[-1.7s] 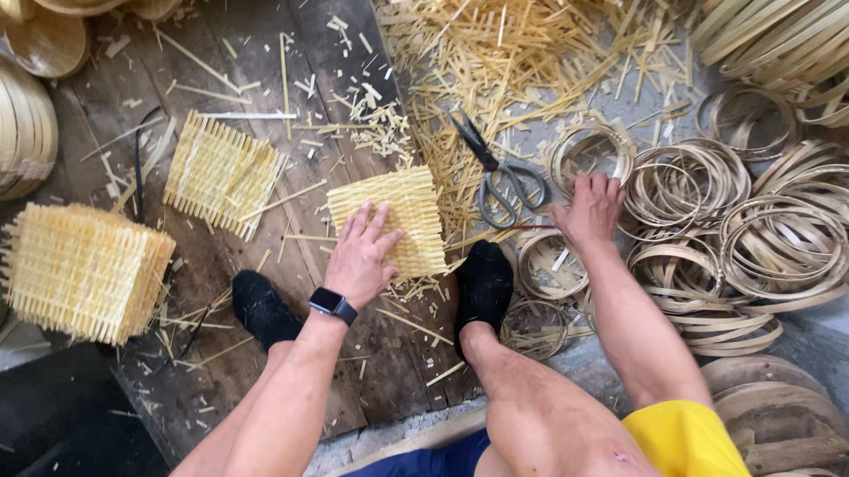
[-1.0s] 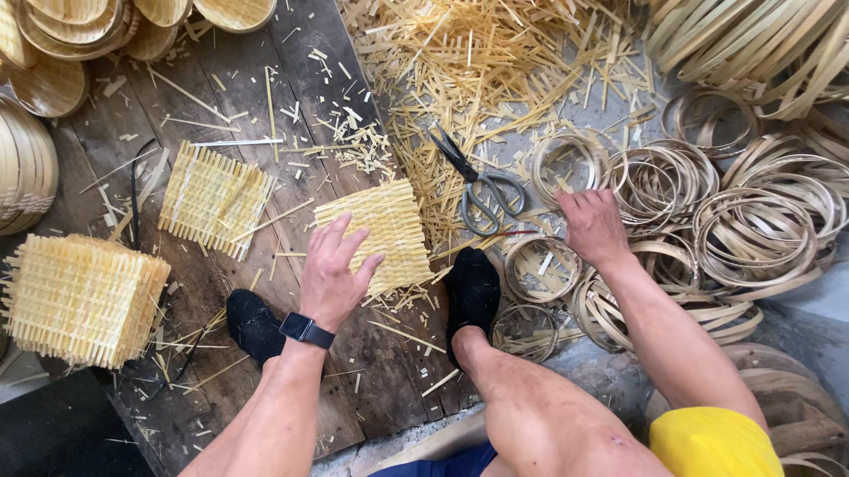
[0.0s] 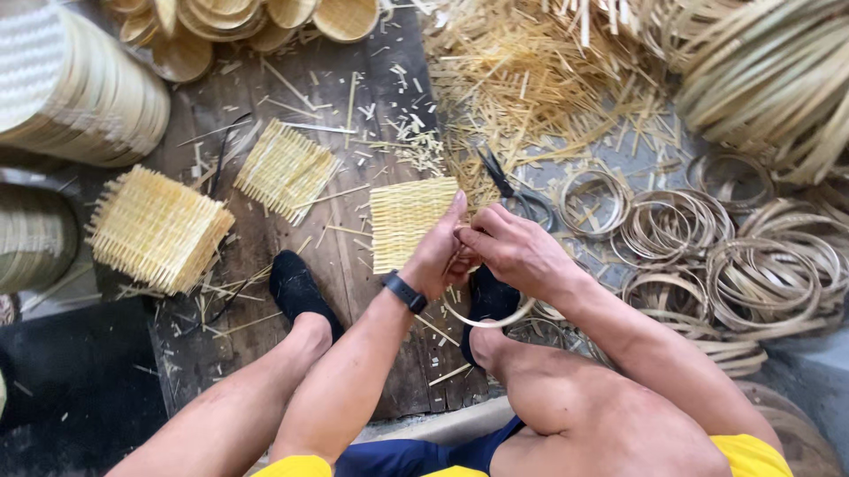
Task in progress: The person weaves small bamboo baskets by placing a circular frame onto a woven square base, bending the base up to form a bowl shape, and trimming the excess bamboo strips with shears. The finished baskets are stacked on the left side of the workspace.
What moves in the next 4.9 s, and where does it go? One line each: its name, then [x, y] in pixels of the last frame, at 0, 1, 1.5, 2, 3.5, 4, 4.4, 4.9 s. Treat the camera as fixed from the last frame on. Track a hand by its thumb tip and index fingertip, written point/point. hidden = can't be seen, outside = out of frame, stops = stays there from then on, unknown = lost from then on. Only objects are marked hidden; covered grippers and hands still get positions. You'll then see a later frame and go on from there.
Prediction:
woven bamboo mat: [409, 223] [409, 223] [409, 223] [409, 223] [415, 224] [416, 223] [415, 221] [428, 223]
thin bamboo ring: [487, 276] [454, 233] [421, 217] [404, 212] [416, 229] [416, 230] [415, 230] [425, 231]
left hand: [453, 197]/[465, 244] [408, 190]/[415, 208] [372, 181]/[391, 195] [352, 180]/[363, 201] [388, 232]/[380, 224] [386, 227]/[378, 219] [388, 228]/[381, 223] [421, 194]/[420, 190]
right hand: [479, 254]/[466, 238] [482, 179]/[476, 206] [470, 167]/[466, 205] [461, 200]/[449, 237] [447, 215]/[452, 212] [443, 214]/[448, 209] [440, 214]/[447, 212] [419, 247]/[422, 266]

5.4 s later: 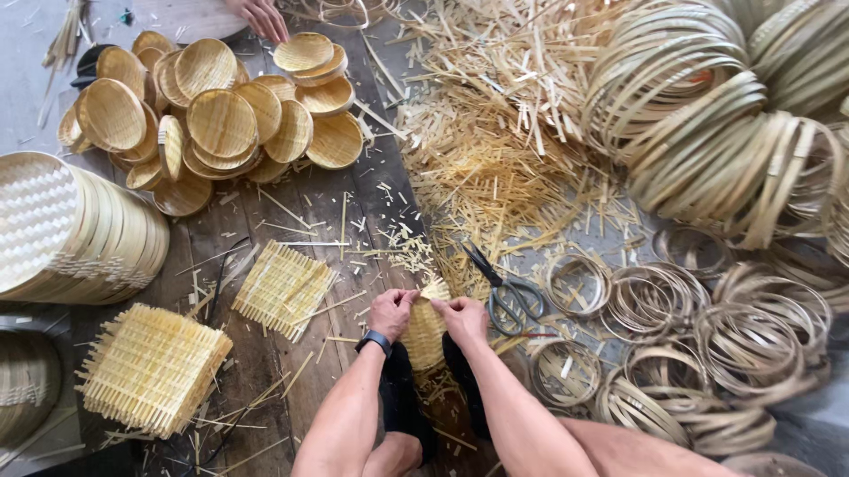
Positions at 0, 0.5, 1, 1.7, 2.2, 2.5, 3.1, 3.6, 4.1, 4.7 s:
large metal shears: [501, 288] [501, 288] [503, 291] [501, 317] [485, 313] [478, 308] [484, 309] [483, 314] [475, 310] [488, 310]
round wooden mold with handle: hidden hidden [414, 330] [420, 317] [426, 320] stops
left hand: [417, 290]/[412, 295] [421, 297]/[417, 291] [418, 360]/[413, 351] [437, 338]/[431, 302] [436, 338]/[416, 303] [436, 344]/[422, 304] [432, 339]/[421, 304] [436, 345]/[436, 310] [422, 344]/[445, 318] [436, 353]/[443, 325]
right hand: [431, 298]/[445, 309] [461, 284]/[476, 283] [523, 318]/[531, 302] [497, 336]/[516, 323] [505, 319]/[515, 310] [499, 314]/[509, 306] [500, 320]/[514, 304] [494, 331]/[513, 309] [496, 318]/[510, 305] [510, 311]/[519, 302]

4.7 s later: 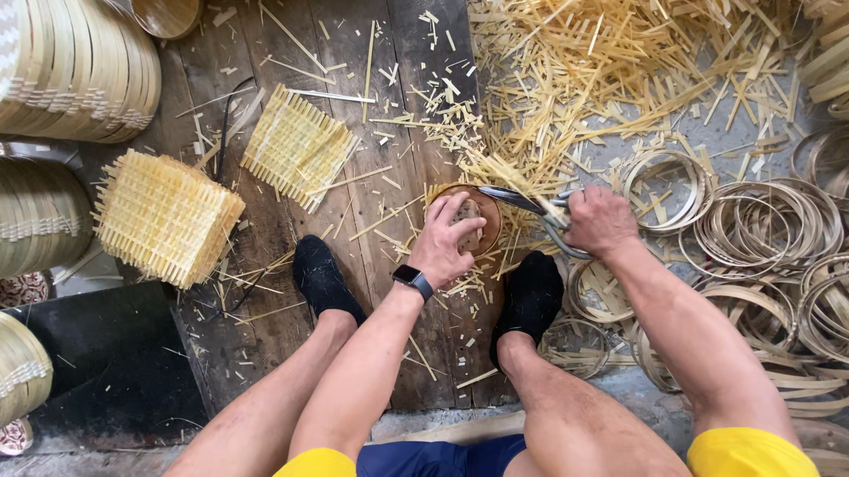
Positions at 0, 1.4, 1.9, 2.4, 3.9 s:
large metal shears: [539, 209] [542, 198] [544, 199] [529, 211] [562, 180]
left hand: [465, 253]/[480, 224] [474, 244]/[477, 204] [466, 251]/[488, 223] [461, 255]/[489, 236] [430, 223]/[439, 223]
right hand: [565, 215]/[580, 206] [556, 211]/[579, 207] [569, 209]/[581, 209] [546, 224]/[569, 218] [492, 237]/[491, 241]

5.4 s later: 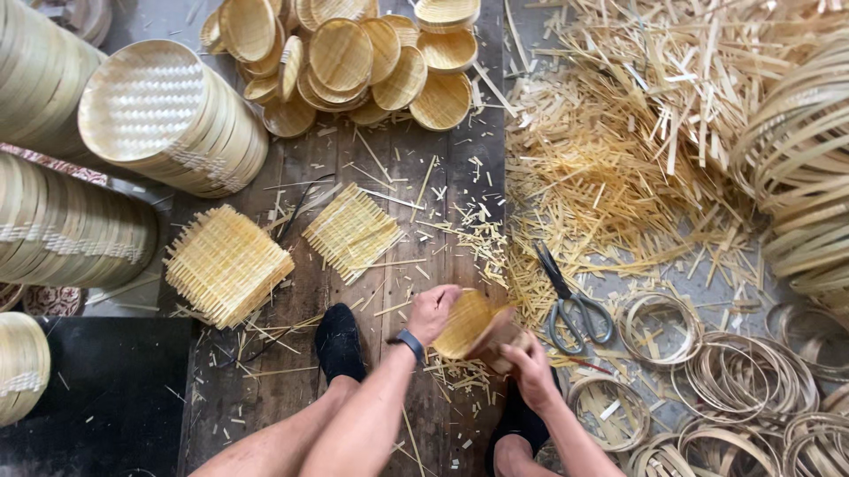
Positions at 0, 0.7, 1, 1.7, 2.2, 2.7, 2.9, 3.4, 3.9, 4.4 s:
woven bamboo mat: [462, 323] [382, 16] hidden hidden hidden hidden hidden hidden hidden hidden
woven bamboo mat: [353, 233] [353, 233] [353, 233] [401, 231] [472, 315] [466, 306] stops
thin bamboo ring: [462, 323] [382, 16] hidden hidden hidden hidden hidden hidden hidden hidden
thin bamboo ring: hidden hidden hidden hidden hidden hidden hidden hidden [545, 369] [524, 379]
round wooden mold with handle: [499, 338] [491, 339] [480, 321] [467, 311] hidden hidden hidden hidden hidden hidden
left hand: [458, 296]/[458, 295] [469, 317]/[469, 328] [446, 300]/[438, 285] [395, 267]/[391, 256] [442, 316]/[429, 299] [433, 309]/[425, 300] [433, 309]/[425, 298] [415, 293]/[399, 280] [527, 284]/[533, 318] [488, 294]/[493, 338]
right hand: [506, 345]/[508, 333] [513, 345]/[504, 330] [503, 328]/[500, 319] [514, 326]/[503, 321] [497, 317]/[503, 309] [495, 308]/[510, 299] [509, 308]/[526, 297] [687, 326]/[701, 321] [555, 342]/[555, 328] [512, 338]/[510, 323]

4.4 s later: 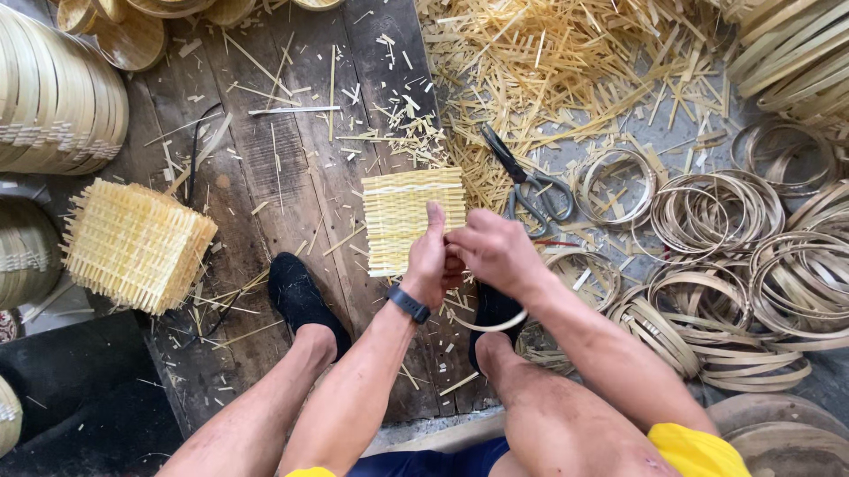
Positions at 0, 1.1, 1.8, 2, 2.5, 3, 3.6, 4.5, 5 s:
woven bamboo mat: [409, 219] [409, 219] [409, 219] [409, 219] [417, 221] [413, 217] [412, 217] [427, 226] [425, 228]
thin bamboo ring: [483, 285] [448, 256] [423, 239] [418, 226] [419, 224] [417, 225] [418, 225] [425, 231] [425, 230]
left hand: [428, 205]/[444, 251] [407, 211]/[404, 233] [369, 219]/[371, 214] [379, 219]/[376, 217] [383, 224]/[376, 223] [384, 229]/[376, 228] [379, 221]/[374, 229] [416, 181]/[418, 181] [416, 179]/[415, 180]
right hand: [462, 247]/[455, 232] [479, 209]/[490, 238] [469, 220]/[474, 211] [456, 216]/[462, 206] [455, 217]/[461, 207] [451, 214]/[456, 207] [450, 215]/[458, 207] [412, 258]/[418, 266] [432, 194]/[447, 211]

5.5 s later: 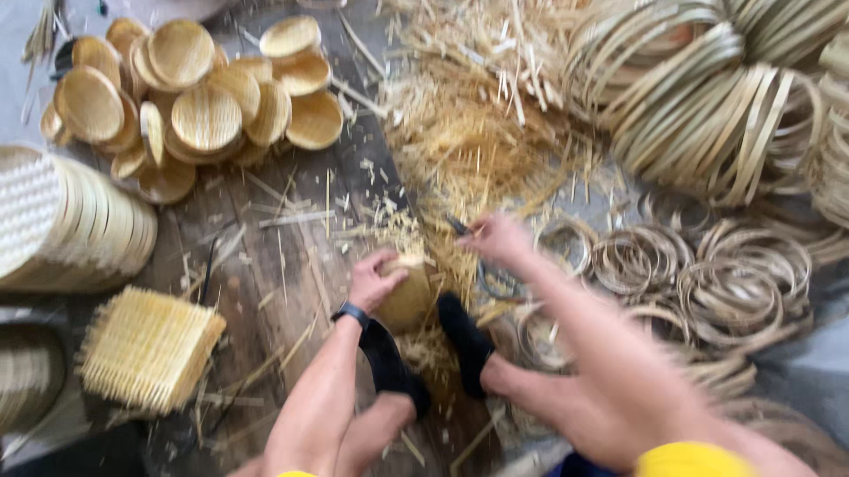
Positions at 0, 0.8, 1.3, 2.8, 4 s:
large metal shears: [483, 262] [487, 258] [470, 286] [461, 278] [473, 279]
left hand: [407, 274]/[400, 255] [425, 293]/[387, 264] [432, 299]/[389, 271] [423, 308]/[404, 274] [426, 314]/[402, 280]
right hand: [459, 245]/[472, 239] [497, 288]/[507, 271] [474, 304]/[495, 283] [480, 281]/[490, 270] [488, 288]/[502, 278]

